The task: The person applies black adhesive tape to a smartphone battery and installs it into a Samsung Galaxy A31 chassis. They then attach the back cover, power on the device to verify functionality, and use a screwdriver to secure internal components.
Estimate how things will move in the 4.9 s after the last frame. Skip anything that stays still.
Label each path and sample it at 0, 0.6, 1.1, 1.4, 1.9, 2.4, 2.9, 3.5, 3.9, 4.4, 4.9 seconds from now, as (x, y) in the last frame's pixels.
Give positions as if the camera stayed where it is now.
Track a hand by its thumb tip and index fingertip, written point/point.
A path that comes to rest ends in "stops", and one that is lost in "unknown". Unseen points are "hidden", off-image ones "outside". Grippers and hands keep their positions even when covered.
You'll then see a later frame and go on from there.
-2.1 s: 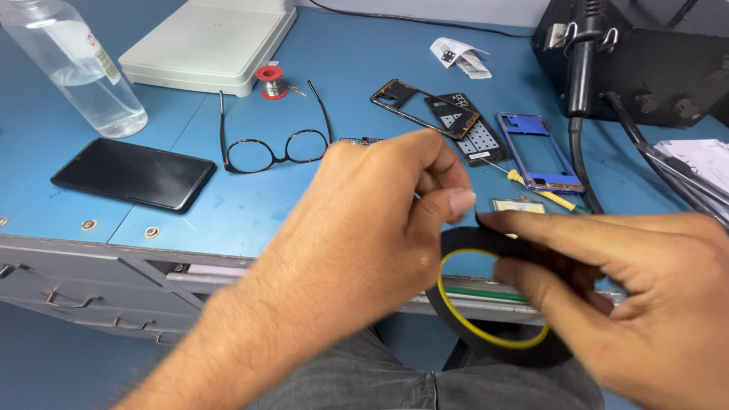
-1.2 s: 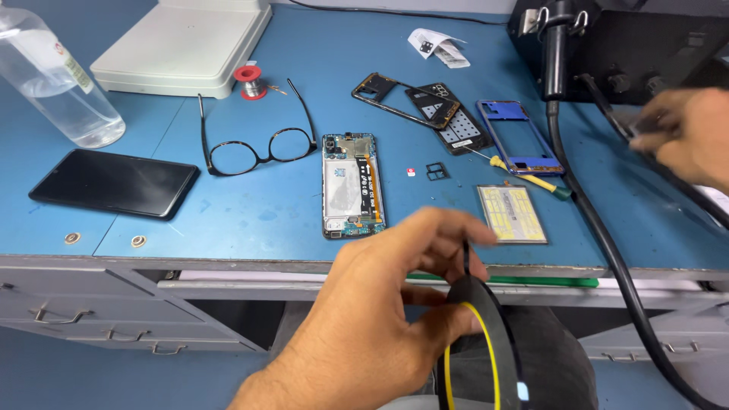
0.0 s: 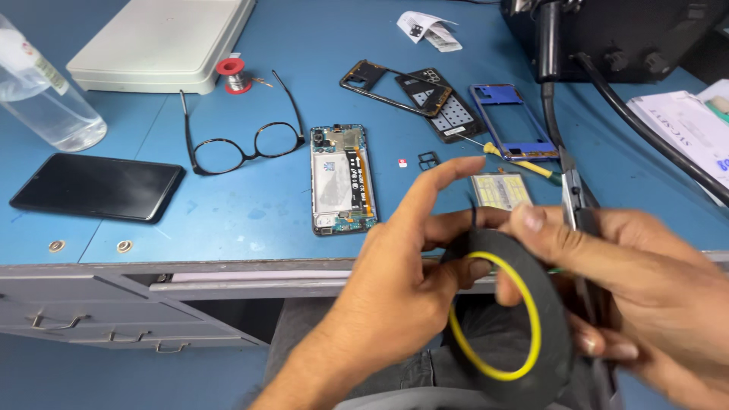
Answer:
black tape roll with yellow core: (503, 315) (500, 263) (502, 251) (472, 242) (444, 242) (516, 233) (515, 230) (511, 230) (499, 228) (491, 222) (459, 216)
metal utility knife: (585, 256) (579, 179) (566, 151) (583, 140) (619, 103) (529, 137) (521, 133) (529, 133) (520, 148) (526, 156) (573, 218)
blue phone frame: (513, 121) (513, 121) (513, 121) (513, 121) (513, 121) (513, 121) (513, 121) (513, 121) (514, 94) (543, 117) (543, 117)
left hand: (481, 264)/(482, 159) (511, 228)/(481, 140) (503, 215)/(495, 194) (503, 200)/(478, 188) (504, 212)/(492, 176) (513, 215)/(496, 212) (516, 217)/(496, 222) (512, 218)/(494, 217) (525, 217)/(504, 225) (519, 221)/(485, 202) (480, 219)/(458, 235)
right hand: (539, 224)/(517, 240) (520, 174)/(504, 176) (498, 166)/(502, 167) (515, 152)/(511, 159) (526, 138)/(530, 115) (485, 186)/(483, 178) (474, 185)/(483, 179) (476, 183)/(486, 179) (492, 200)/(488, 175) (487, 206)/(483, 174) (517, 232)/(514, 213)

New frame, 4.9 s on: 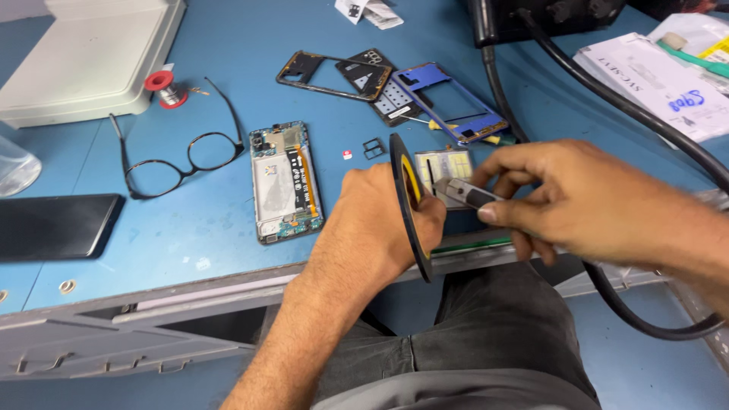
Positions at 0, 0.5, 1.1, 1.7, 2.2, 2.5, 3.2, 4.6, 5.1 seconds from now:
black tape roll with yellow core: (410, 207) (410, 199) (403, 199) (423, 256) (452, 296) (473, 267) (497, 229) (485, 240) (494, 252)
metal utility knife: (492, 207) (484, 229) (494, 252) (533, 229) (542, 211) (551, 190) (483, 121) (494, 133) (489, 142)
left hand: (430, 207)/(412, 227) (438, 201)/(434, 195) (433, 206)/(422, 212) (471, 184)/(449, 166) (486, 234)/(458, 206) (502, 227)/(460, 195) (494, 210)/(458, 196) (496, 226)/(449, 216) (480, 239)/(447, 213)
right hand: (472, 214)/(469, 193) (478, 231)/(460, 198) (464, 240)/(457, 211) (490, 168)/(497, 217) (505, 189)/(505, 214) (494, 172)/(515, 202) (455, 159)/(466, 153) (459, 179)/(478, 170) (468, 194)/(480, 178)

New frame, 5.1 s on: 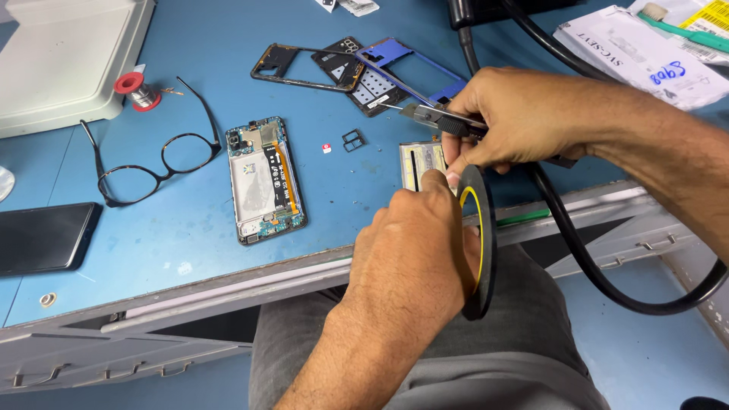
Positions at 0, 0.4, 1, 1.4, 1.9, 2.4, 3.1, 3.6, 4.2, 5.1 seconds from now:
black tape roll with yellow core: (478, 241) (473, 254) (448, 218) (439, 209) (433, 206) (407, 201) (356, 175) (500, 81) (554, 91) (554, 91)
metal utility knife: (469, 129) (468, 139) (541, 259) (515, 273) (502, 274) (501, 279) (544, 206) (583, 137) stops
smartphone battery: (426, 169) (426, 169) (426, 169) (426, 169) (426, 169) (426, 169) (426, 169) (426, 169) (426, 184) (398, 197)
left hand: (463, 229)/(430, 204) (462, 240)/(429, 201) (460, 203)/(428, 184) (463, 192)/(431, 188) (458, 192)/(432, 188) (453, 184)/(438, 178) (363, 114)/(363, 73) (281, 130)/(260, 118) (255, 172)/(236, 155) (386, 197)/(386, 171)
right hand: (451, 183)/(463, 167) (445, 184)/(458, 180) (505, 212)/(489, 192) (482, 229)/(468, 192) (472, 229)/(467, 199) (472, 233)/(462, 197) (469, 117)/(450, 125) (508, 164)/(501, 131) (436, 218)/(466, 142) (426, 167)/(406, 186)

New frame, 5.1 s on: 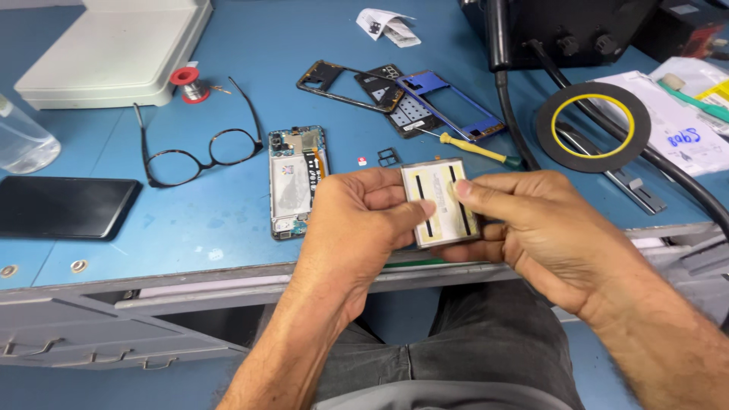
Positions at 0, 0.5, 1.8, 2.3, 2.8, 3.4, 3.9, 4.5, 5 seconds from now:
smartphone battery: (441, 204) (428, 214) (419, 205) (422, 207) (434, 203) (433, 204) (434, 208) (436, 179) (443, 180)
left hand: (429, 203)/(428, 181) (413, 210)/(411, 186) (412, 177)/(428, 148) (417, 176)/(430, 145) (424, 172)/(431, 138) (446, 188)/(439, 137) (449, 190)/(445, 140) (461, 215)/(447, 160) (461, 211)/(450, 161)
right hand: (466, 183)/(441, 198) (450, 226)/(430, 204) (456, 150)/(456, 145) (457, 142)/(456, 140) (464, 143)/(467, 132) (473, 142)/(475, 139) (474, 148)/(472, 143) (469, 149)/(464, 138) (479, 132)/(474, 137)

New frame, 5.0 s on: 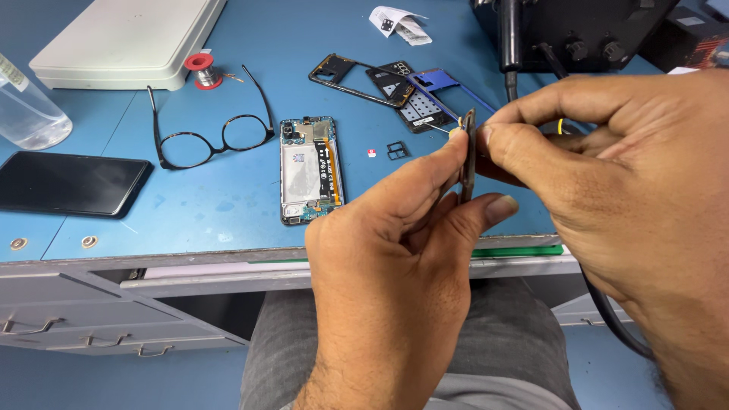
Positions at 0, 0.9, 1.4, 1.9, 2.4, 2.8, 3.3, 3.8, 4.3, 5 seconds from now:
smartphone battery: (468, 157) (460, 152) (454, 145) (448, 175) (470, 194) (474, 198) (476, 203) (477, 205) stops
left hand: (484, 189)/(474, 139) (482, 194)/(471, 138) (479, 191)/(458, 132) (432, 184)/(423, 147) (384, 161)/(402, 131) (394, 168)/(423, 153) (407, 168)/(434, 157) (399, 174)/(424, 165) (411, 177)/(427, 163) (407, 179)/(428, 158)
right hand: (502, 114)/(496, 120) (491, 110)/(484, 126) (491, 121)/(480, 116) (479, 145)/(475, 127) (492, 155)/(477, 137) (490, 160)/(474, 141) (492, 163)/(476, 144) (494, 163)/(478, 146) (493, 165)/(478, 146) (491, 172)/(479, 153)

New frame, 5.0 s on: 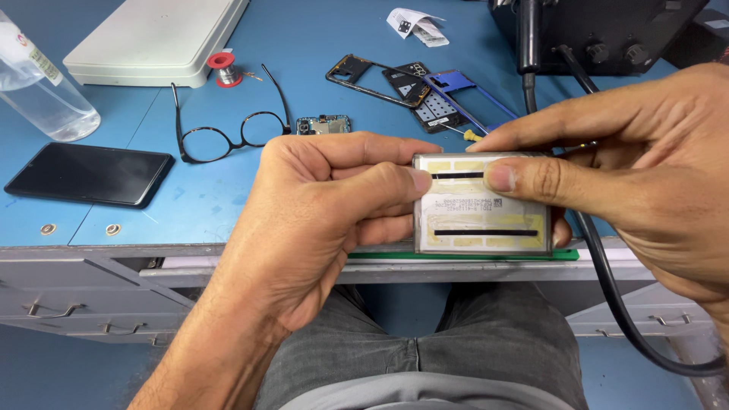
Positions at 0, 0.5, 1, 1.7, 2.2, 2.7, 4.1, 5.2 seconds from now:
smartphone battery: (483, 204) (485, 208) (489, 210) (454, 144) (450, 151) (428, 178) (418, 156) (417, 162)
left hand: (415, 171)/(436, 152) (424, 178)/(441, 159) (422, 174)/(445, 160) (426, 165)/(418, 137) (437, 175)/(438, 134) (372, 172)/(380, 152) (395, 152)/(387, 119) (393, 153)/(388, 123)
right hand: (499, 168)/(487, 149) (497, 169)/(485, 153) (505, 168)/(492, 153) (459, 169)/(448, 161) (452, 158)/(448, 171) (575, 126)/(561, 139) (442, 184)/(432, 178) (451, 182)/(437, 181)

